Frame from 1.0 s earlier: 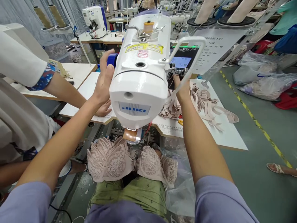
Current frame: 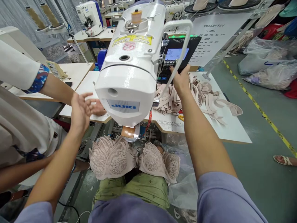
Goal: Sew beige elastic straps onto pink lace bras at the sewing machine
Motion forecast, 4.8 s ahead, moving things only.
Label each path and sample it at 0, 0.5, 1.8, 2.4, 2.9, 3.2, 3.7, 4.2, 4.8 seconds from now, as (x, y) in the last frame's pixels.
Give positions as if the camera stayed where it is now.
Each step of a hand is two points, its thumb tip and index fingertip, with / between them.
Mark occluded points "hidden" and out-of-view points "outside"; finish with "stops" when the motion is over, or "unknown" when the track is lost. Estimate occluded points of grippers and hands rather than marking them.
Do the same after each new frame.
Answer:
left hand: (79, 104)/(95, 104) (110, 155)/(110, 152) stops
right hand: (171, 67)/(179, 64) (172, 67)/(179, 64) (172, 66)/(179, 64) (172, 66)/(179, 64) (172, 66)/(179, 64) (172, 65)/(178, 64) (172, 65)/(177, 63) (172, 65)/(177, 63) (151, 125)/(151, 125)

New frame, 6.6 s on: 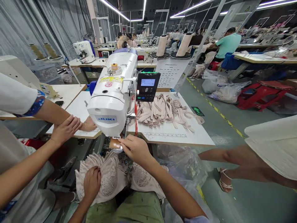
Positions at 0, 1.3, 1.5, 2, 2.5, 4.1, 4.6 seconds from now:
right hand: (122, 143)/(119, 141) (140, 177)/(139, 179) (142, 186)/(141, 188) (142, 206)/(141, 208) (141, 201)/(141, 204) (141, 199)/(141, 202) (141, 199)/(141, 202)

